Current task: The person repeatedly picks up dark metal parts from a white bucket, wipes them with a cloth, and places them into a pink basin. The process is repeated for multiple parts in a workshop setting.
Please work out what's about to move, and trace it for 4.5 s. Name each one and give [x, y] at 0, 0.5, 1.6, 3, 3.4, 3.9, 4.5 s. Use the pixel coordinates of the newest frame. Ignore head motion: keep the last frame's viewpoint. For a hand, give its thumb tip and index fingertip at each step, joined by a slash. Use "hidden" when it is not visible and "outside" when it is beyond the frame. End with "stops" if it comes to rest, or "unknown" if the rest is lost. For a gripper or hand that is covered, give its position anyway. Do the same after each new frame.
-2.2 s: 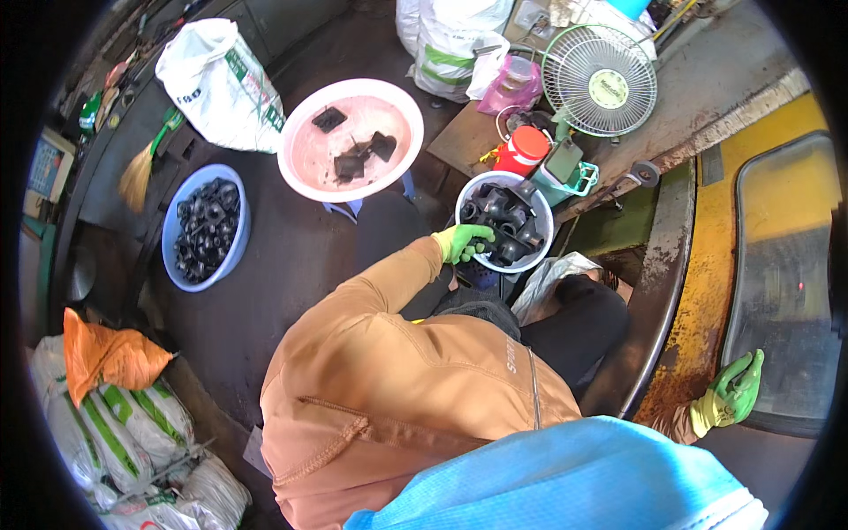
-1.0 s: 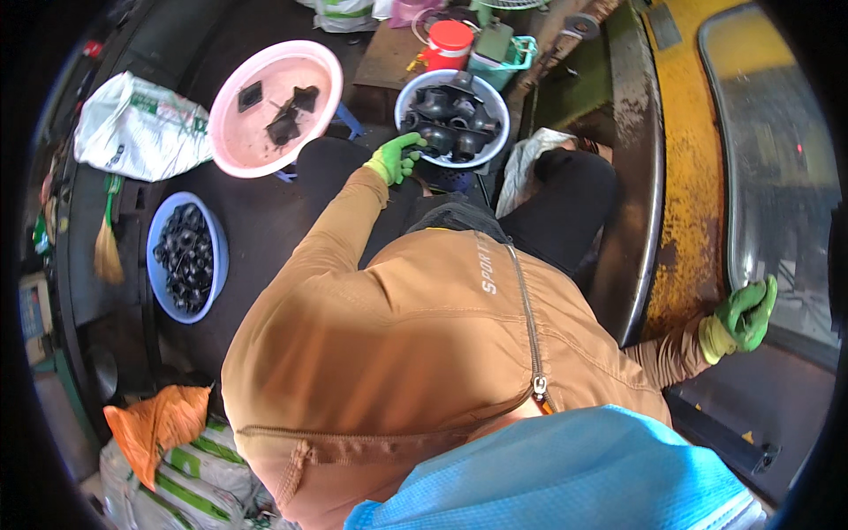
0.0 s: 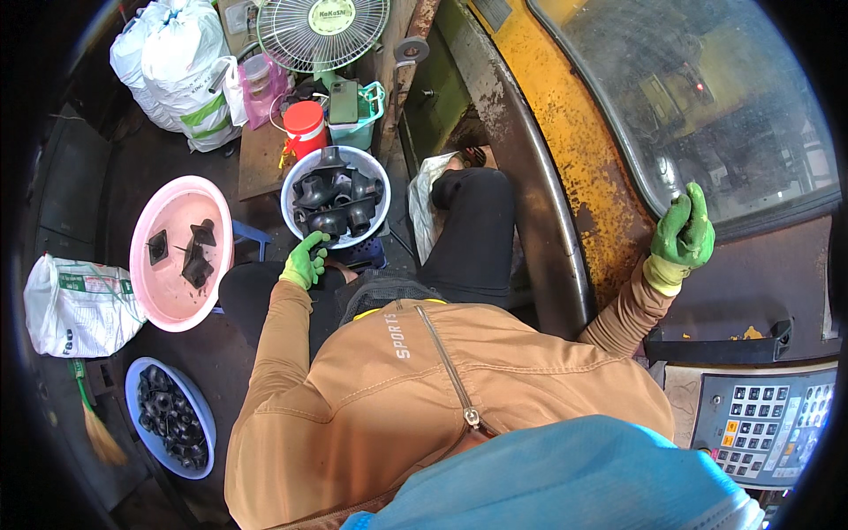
black flanged rubber part: hidden hidden hidden [354, 158] [369, 163] [372, 181] [365, 163]
left hand: [317, 233]/[326, 237] [316, 234]/[326, 239] [328, 232]/[334, 223] [359, 161]/[328, 133] [382, 160]/[358, 137] [381, 182]/[381, 155] [383, 165]/[368, 139]
right hand: [684, 195]/[684, 190] [684, 197]/[688, 189] [692, 208]/[698, 193] [364, 174]/[354, 160] [359, 183]/[355, 153] [369, 202]/[351, 175] [356, 182]/[354, 153]

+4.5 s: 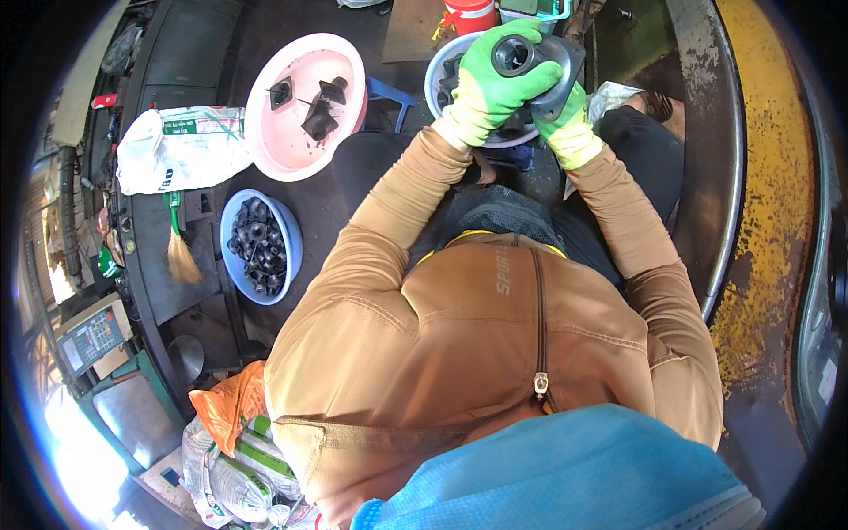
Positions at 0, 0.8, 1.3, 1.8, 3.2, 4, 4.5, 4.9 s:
black flanged rubber part: [533, 69] [530, 106] [543, 65] [540, 87] [542, 98] [503, 68] [477, 55] [474, 87]
left hand: [555, 81]/[542, 43] [531, 128]/[555, 93] [566, 85]/[555, 33] [564, 113]/[565, 67] [558, 122]/[568, 81] [508, 77]/[503, 16] [432, 30]/[480, 13] [455, 32]/[520, 49]
right hand: [516, 85]/[522, 52] [517, 133]/[502, 92] [515, 70]/[529, 31] [519, 118]/[515, 69] [511, 127]/[503, 71] [542, 56]/[525, 59] [532, 55]/[541, 39] [538, 85]/[522, 66]

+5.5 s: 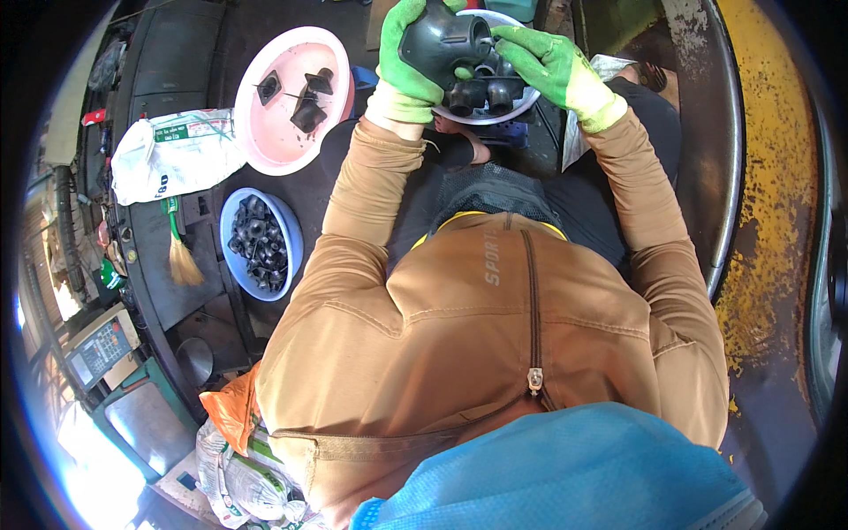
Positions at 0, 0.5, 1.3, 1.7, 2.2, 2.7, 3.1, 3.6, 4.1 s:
black flanged rubber part: [444, 44] [455, 28] [442, 71] [442, 61] [438, 42] [454, 26] [467, 37] [410, 32] [293, 176]
green-handled trimming knife: hidden [544, 125] hidden hidden hidden [536, 127] [546, 124] [542, 74] [563, 62]
left hand: outside/[459, 2] [435, 9]/outside [382, 35]/[453, 21] [411, 27]/[448, 1] [425, 25]/outside [483, 46]/outside [490, 75]/outside [338, 27]/outside [291, 187]/[291, 185]
right hand: [506, 55]/[492, 35] [499, 49]/[479, 56] [499, 70]/[481, 48] [499, 57]/[483, 36] [487, 57]/[469, 42] [493, 49]/[472, 51] [517, 39]/[494, 56] [548, 17]/[522, 20] [555, 14]/[532, 20]

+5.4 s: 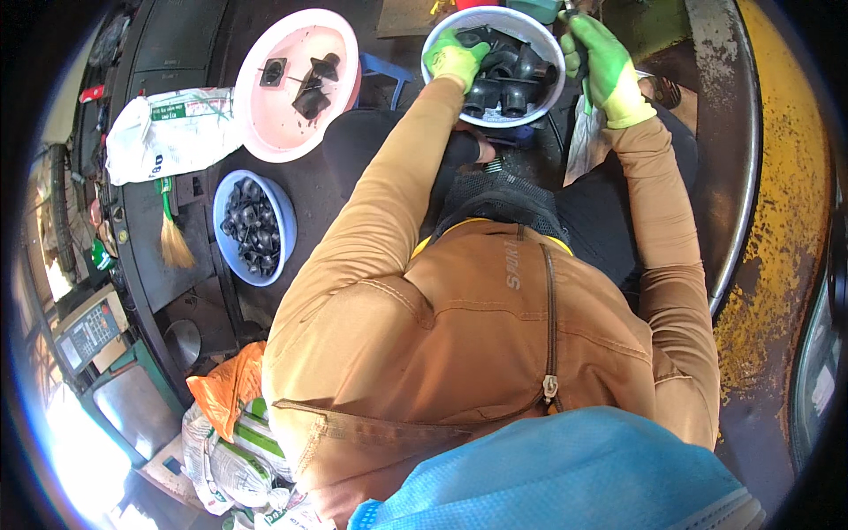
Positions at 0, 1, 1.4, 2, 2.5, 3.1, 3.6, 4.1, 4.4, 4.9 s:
black flanged rubber part: hidden [542, 62] [537, 91] [547, 45] [542, 67] [542, 52] [554, 51] [542, 84] [530, 102] [558, 47]
left hand: [488, 47]/[459, 34] [567, 70]/[548, 29] [544, 117]/[561, 77] [572, 61]/[550, 12] [564, 85]/[557, 35] [525, 78]/[568, 39] [579, 68]/[561, 21] [552, 108]/[573, 66] [527, 127]/[580, 92] [575, 76]/[558, 15]
right hand: [575, 25]/[560, 24] [514, 77]/[508, 35] [524, 111]/[505, 72] [527, 66]/[534, 31] [537, 81]/[516, 45] [542, 64]/[518, 43] [530, 66]/[535, 28] [529, 115]/[514, 60] [531, 110]/[505, 70] [534, 56]/[545, 18]

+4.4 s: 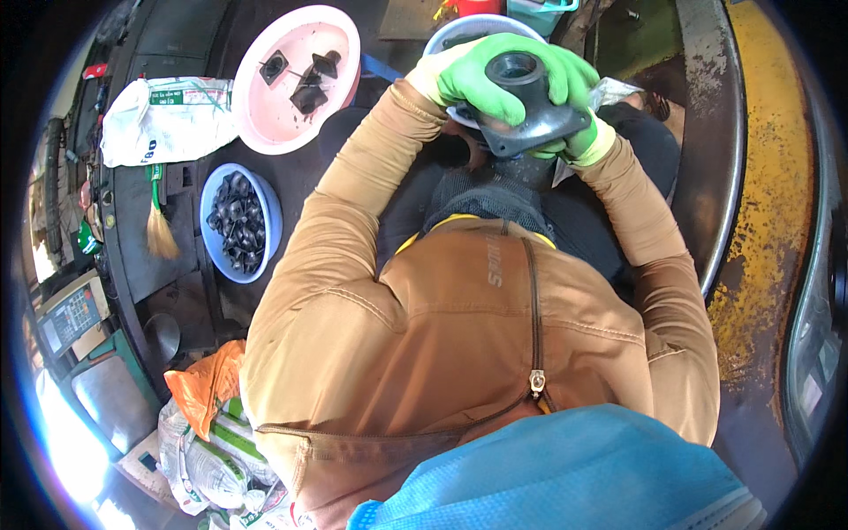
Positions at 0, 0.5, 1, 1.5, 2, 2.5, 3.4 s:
black flanged rubber part: [525, 101] [554, 52] [547, 108] [454, 12] [528, 48] [479, 53] [475, 62]
green-handled trimming knife: hidden hidden hidden [564, 81] [568, 100] hidden hidden
left hand: [522, 119]/[572, 91] [569, 79]/[556, 22] [537, 132]/[574, 96] [463, 3]/outside [499, 26]/outside outside/[501, 13] [459, 7]/[504, 16]
right hand: [525, 110]/[502, 73] [531, 60]/[544, 25] [528, 130]/[511, 78] [577, 25]/[548, 29] [560, 37]/[539, 26] [548, 44]/[539, 23] [537, 70]/[522, 48]

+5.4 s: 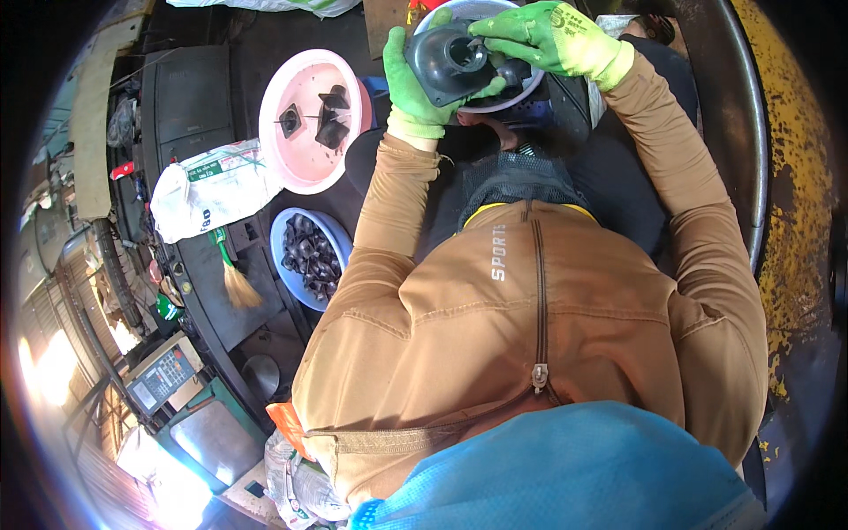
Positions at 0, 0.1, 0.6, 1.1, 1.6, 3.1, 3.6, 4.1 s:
black flanged rubber part: [449, 62] [443, 55] [427, 40] [413, 24] [427, 14] [333, 268] hidden hidden
green-handled trimming knife: hidden hidden hidden hidden [546, 102] [562, 41] [553, 38] [554, 70]
black flanged rubber part: hidden hidden hidden hidden hidden hidden [441, 66] [429, 36]
left hand: [390, 28]/[450, 12] [392, 25]/[454, 8] [369, 12]/outside [351, 18]/outside [431, 41]/outside [349, 261]/[343, 266] [398, 72]/[400, 58] [441, 52]/[415, 32]
right hand: [512, 49]/[480, 29] [509, 45]/[477, 23] [488, 32]/[468, 14] [472, 38]/[455, 24] [476, 26]/[465, 44] [518, 9]/[512, 24] outside [488, 14]/[484, 7]

